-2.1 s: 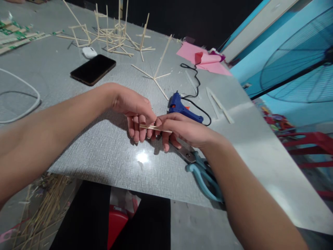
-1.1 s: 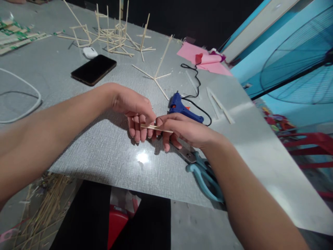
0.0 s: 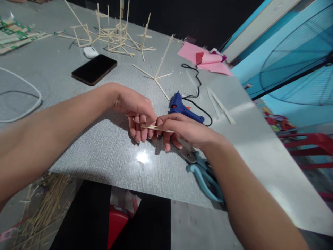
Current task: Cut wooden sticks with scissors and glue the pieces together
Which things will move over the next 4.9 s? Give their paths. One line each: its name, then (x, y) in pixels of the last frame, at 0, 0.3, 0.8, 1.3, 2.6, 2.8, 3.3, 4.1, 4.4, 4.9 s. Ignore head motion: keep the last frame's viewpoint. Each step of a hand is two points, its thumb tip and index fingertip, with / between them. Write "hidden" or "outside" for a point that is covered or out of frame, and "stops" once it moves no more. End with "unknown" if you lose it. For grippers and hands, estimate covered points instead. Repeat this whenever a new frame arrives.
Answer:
left hand: (152, 129)/(151, 143) (151, 129)/(151, 142) (152, 130)/(152, 142) (153, 129)/(150, 142) (156, 128)/(150, 135) (154, 129)/(148, 136) (153, 129)/(149, 137) (154, 129)/(148, 138) (158, 129)/(148, 138) (158, 128)/(148, 138)

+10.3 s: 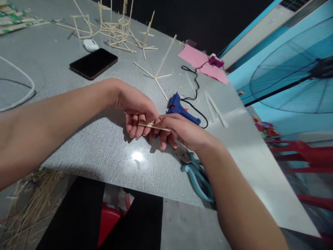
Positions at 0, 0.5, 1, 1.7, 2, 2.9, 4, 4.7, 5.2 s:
left hand: (157, 127)/(144, 138) (157, 127)/(143, 137) (157, 127)/(143, 137) (158, 129)/(145, 138) (159, 130)/(144, 138) (157, 129)/(144, 138) (156, 129)/(144, 137) (150, 126)/(142, 135) (146, 125)/(142, 134)

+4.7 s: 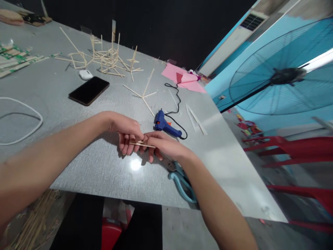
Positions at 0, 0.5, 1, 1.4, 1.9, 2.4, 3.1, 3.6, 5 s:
small glued wooden stick assembly: (142, 144) (141, 143) (142, 144) (143, 144) (143, 143) (142, 141) (145, 129) (147, 132) (143, 133)
left hand: (141, 145)/(134, 153) (137, 144)/(135, 152) (137, 143)/(134, 151) (135, 143)/(139, 151) (139, 139)/(139, 149) (141, 136)/(137, 144) (148, 129)/(142, 138) (145, 134)/(143, 143) (141, 134)/(140, 143)
right hand: (142, 145)/(139, 150) (143, 146)/(142, 149) (143, 142)/(141, 149) (144, 143)/(143, 148) (145, 142)/(143, 145) (144, 137)/(143, 141) (145, 134)/(144, 127) (145, 131)/(146, 135) (144, 134)/(148, 138)

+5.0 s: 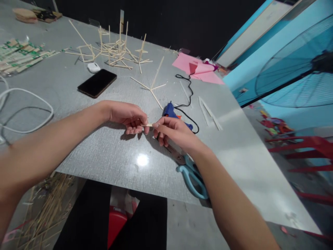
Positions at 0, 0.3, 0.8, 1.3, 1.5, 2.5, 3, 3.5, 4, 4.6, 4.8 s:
small glued wooden stick assembly: (149, 125) (153, 127) (154, 132) (156, 128) stops
right hand: (150, 126)/(155, 130) (157, 118)/(152, 130) (154, 127)/(159, 142) (155, 128)/(158, 138) (154, 128)/(158, 137) (153, 126)/(161, 138) (154, 125)/(159, 136) stops

